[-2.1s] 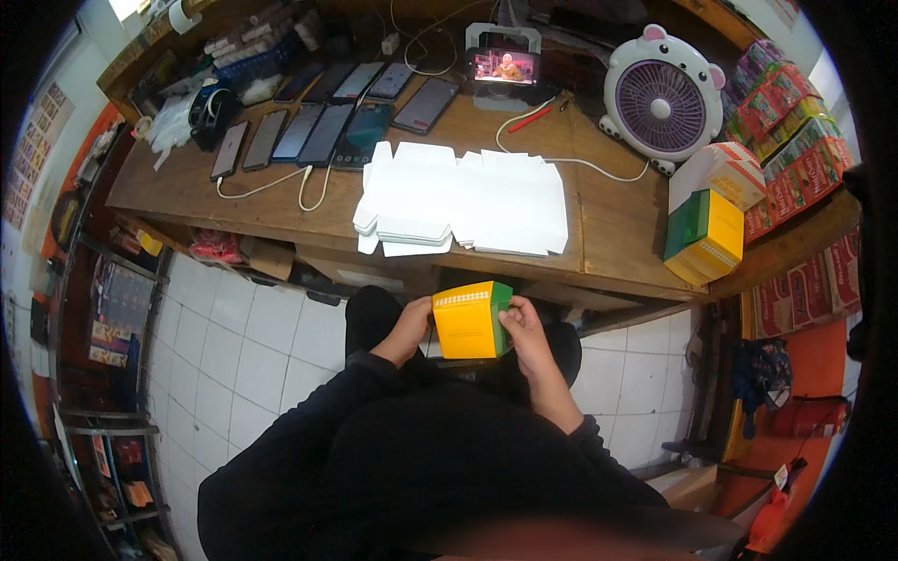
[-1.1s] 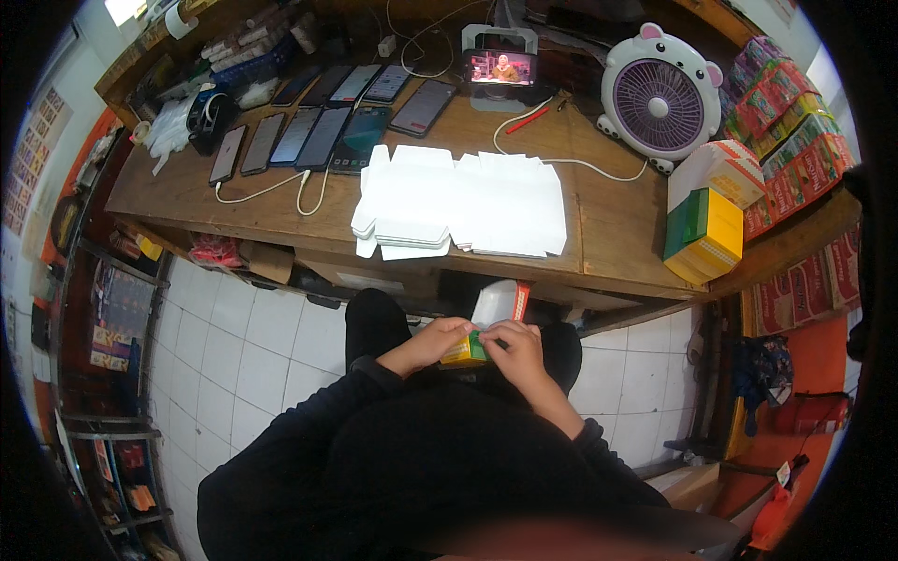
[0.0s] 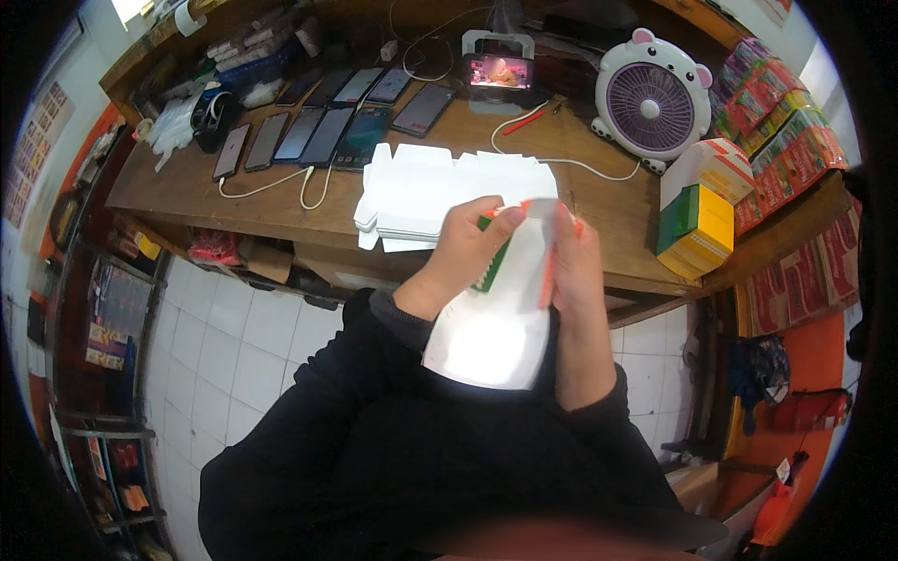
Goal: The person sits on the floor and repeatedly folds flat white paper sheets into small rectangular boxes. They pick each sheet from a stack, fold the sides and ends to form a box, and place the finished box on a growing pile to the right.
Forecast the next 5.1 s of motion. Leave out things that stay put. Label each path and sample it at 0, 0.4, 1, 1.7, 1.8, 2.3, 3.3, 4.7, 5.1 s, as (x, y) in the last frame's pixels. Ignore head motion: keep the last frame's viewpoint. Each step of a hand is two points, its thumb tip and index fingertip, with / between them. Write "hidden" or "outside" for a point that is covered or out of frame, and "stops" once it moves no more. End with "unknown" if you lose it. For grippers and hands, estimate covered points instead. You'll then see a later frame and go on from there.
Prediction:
yellow, green and white paper box: (502, 297) (487, 261) (495, 245) (535, 303) (635, 276) (702, 200) stops
yellow, green and white paper box: (452, 185) (452, 185) (452, 185) (452, 185) (452, 185) (452, 185) (453, 194) (458, 331) (460, 336)
left hand: (508, 206)/(511, 224) (474, 183)/(475, 198) (493, 224)/(478, 195) (521, 258)/(529, 228) (507, 243)/(503, 194) (466, 273)/(468, 242) (342, 258)/(330, 230) (451, 330)/(458, 329) (447, 344)/(458, 338)
right hand: (562, 206)/(536, 219) (499, 229)/(499, 243) (508, 259)/(511, 222) (554, 340)/(528, 291) (636, 319)/(637, 277) (706, 200)/(734, 198) (413, 226)/(416, 219) (468, 340)/(466, 335) (462, 348)/(459, 342)

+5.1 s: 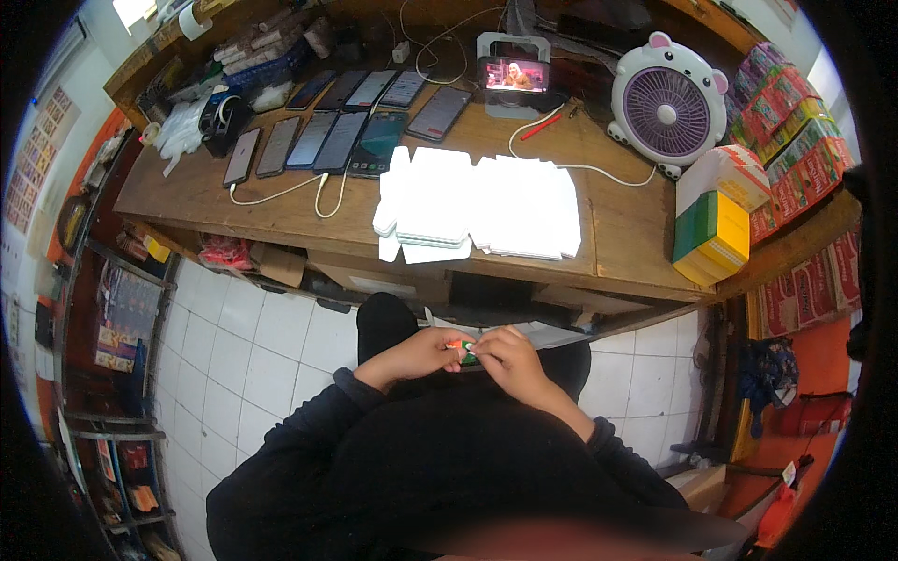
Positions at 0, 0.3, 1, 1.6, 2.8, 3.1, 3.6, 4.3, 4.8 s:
yellow, green and white paper box: (480, 346) (480, 353) (480, 353) (480, 348) (451, 321) (450, 319) (447, 319) (431, 314) (438, 320)
left hand: (465, 353)/(476, 346) (468, 353)/(478, 347) (466, 358)/(479, 351) (458, 354)/(459, 339) (444, 313)/(442, 314) (447, 315)/(450, 312) (455, 325)/(458, 322) (404, 293)/(415, 296) (453, 330)/(449, 326)
right hand: (480, 357)/(477, 351) (483, 356)/(480, 351) (480, 356)/(478, 351) (486, 328)/(488, 320) (467, 326)/(466, 316) (463, 328)/(463, 316) (460, 326)/(462, 329) (472, 346)/(465, 325) (478, 329)/(484, 333)

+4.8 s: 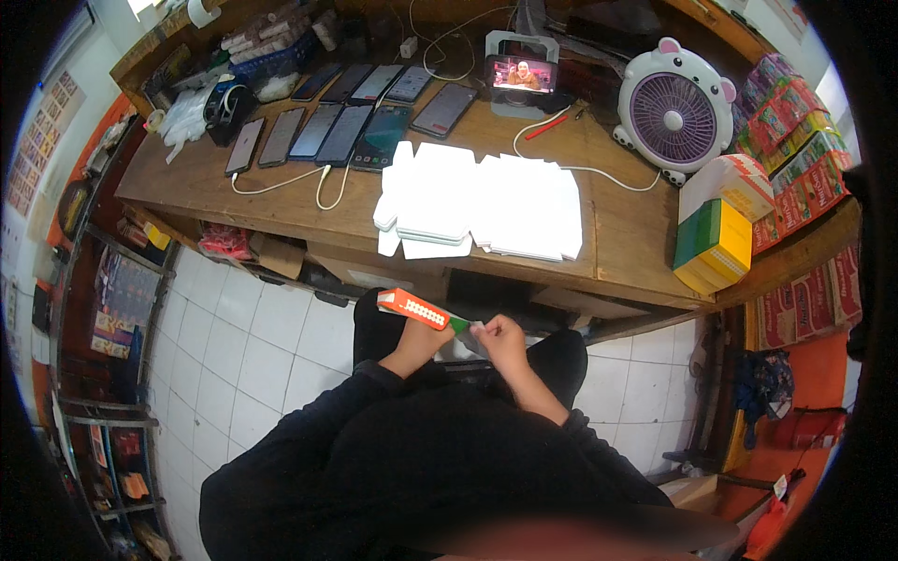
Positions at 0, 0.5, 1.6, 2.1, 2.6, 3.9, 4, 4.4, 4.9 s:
yellow, green and white paper box: (435, 317) (445, 314) (478, 356) (471, 341) (471, 360) (485, 337) (483, 337) (462, 331) (469, 326)
left hand: (450, 328)/(446, 323) (455, 331)/(455, 330) (465, 367)/(470, 335) (462, 354)/(455, 344) (469, 367)/(466, 364) (466, 302)/(466, 296) (470, 298)/(467, 294) (462, 290)/(455, 287) (476, 311)/(478, 307)
right hand: (475, 328)/(481, 332) (462, 328)/(464, 335) (477, 357)/(471, 337) (487, 362)/(483, 356) (480, 372)/(479, 369) (496, 305)/(499, 299) (490, 302)/(493, 298) (478, 304)/(482, 309) (476, 313)/(480, 319)

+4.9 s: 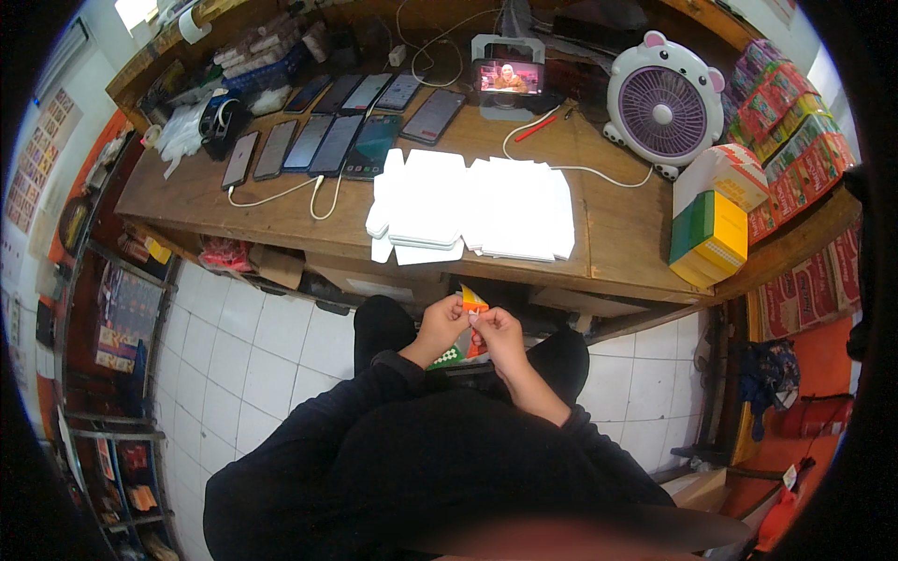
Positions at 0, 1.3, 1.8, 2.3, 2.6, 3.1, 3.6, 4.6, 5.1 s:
yellow, green and white paper box: (466, 330) (465, 329) (485, 326) (488, 323) (487, 328) (477, 349) (490, 348) (493, 256) (500, 248)
left hand: (473, 314)/(474, 310) (430, 303)/(443, 313) (469, 328)/(458, 328) (470, 331)/(477, 341) (472, 338)/(476, 353) (474, 371)/(478, 366) (478, 325)/(473, 301) (486, 221)/(482, 231) (494, 235)/(488, 208)
right hand: (472, 316)/(477, 322) (490, 323)/(491, 312) (487, 336)/(492, 335) (477, 346)/(477, 341) (475, 354)/(475, 349) (477, 358)/(477, 354) (526, 326)/(524, 302) (522, 247)/(514, 239) (517, 267)/(520, 221)

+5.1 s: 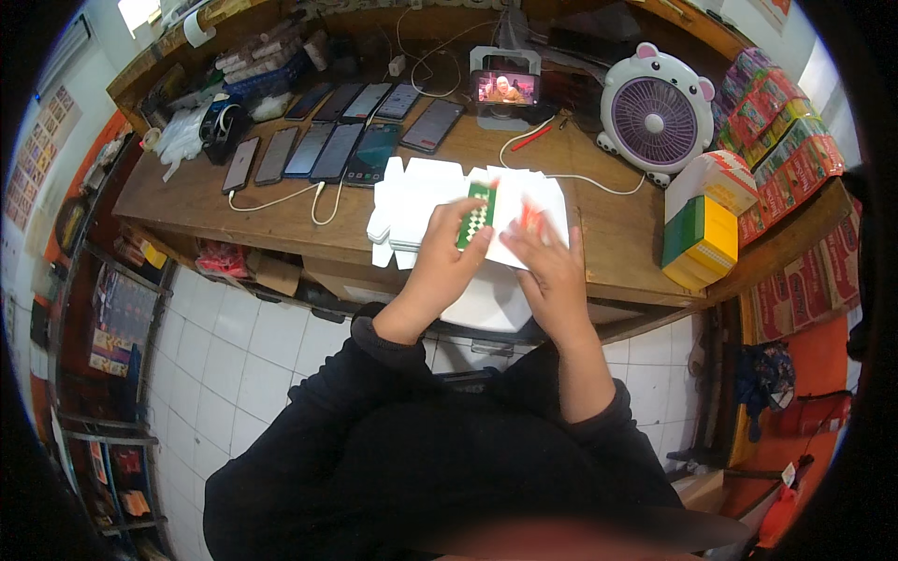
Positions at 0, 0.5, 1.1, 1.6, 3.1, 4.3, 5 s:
yellow, green and white paper box: (498, 252) (519, 289) (694, 175) (666, 200) (705, 214) stops
white box sheet with orange and green print: (428, 194) (428, 194) (428, 194) (428, 194) (428, 194) (444, 206) (469, 334)
left hand: (492, 239)/(486, 213) (505, 250)/(517, 240) (492, 286)/(490, 245) (531, 300)/(542, 272) (481, 319)/(491, 298) (432, 319)/(437, 298) (451, 322)/(454, 327)
right hand: (514, 270)/(517, 226) (551, 339)/(543, 273) (705, 221)/(729, 213) (683, 229)/(673, 177) (703, 218)/(735, 207) (443, 216)/(445, 209) (482, 331)/(484, 327)

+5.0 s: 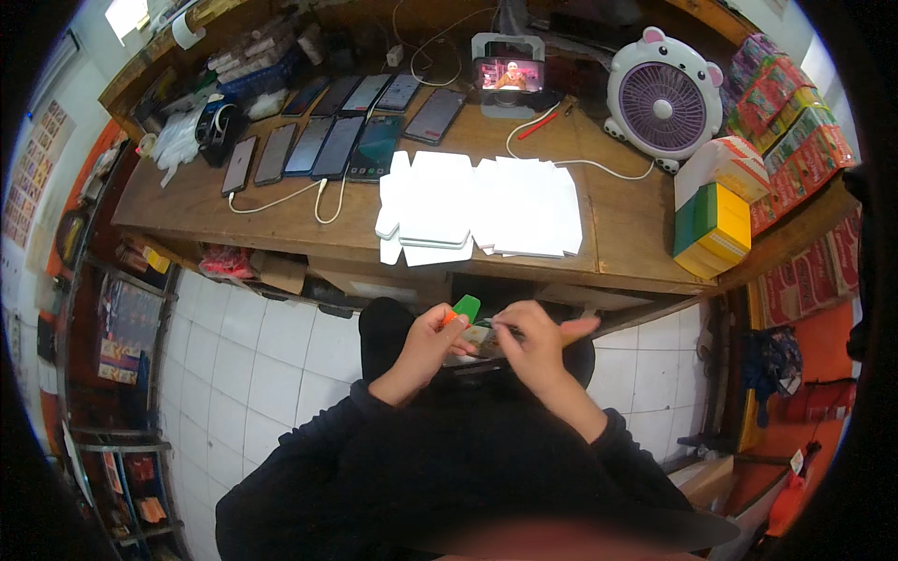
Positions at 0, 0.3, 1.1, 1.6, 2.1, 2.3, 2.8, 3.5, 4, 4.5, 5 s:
white box sheet with orange and green print: (485, 334) (506, 325) (494, 347) (499, 347) (479, 355) (466, 330) (459, 327) (456, 317) (445, 312) (434, 329) (437, 319)
left hand: (464, 319)/(468, 323) (464, 358)/(472, 348) (468, 368)/(475, 359) (469, 374)/(476, 365) (454, 362)/(456, 351) (451, 333)/(458, 329) (453, 324)/(456, 317) (456, 327)/(459, 319) (442, 318)/(450, 312) (438, 321)/(442, 329) (453, 332)/(447, 334)
right hand: (496, 328)/(498, 324) (481, 361)/(481, 359) (479, 362)/(477, 361) (477, 364)/(476, 364) (479, 333)/(480, 324) (472, 342)/(479, 312) (478, 329)/(480, 324) (461, 334)/(464, 336) (457, 345)/(449, 320) (476, 346)/(465, 336) (465, 343)/(471, 348)

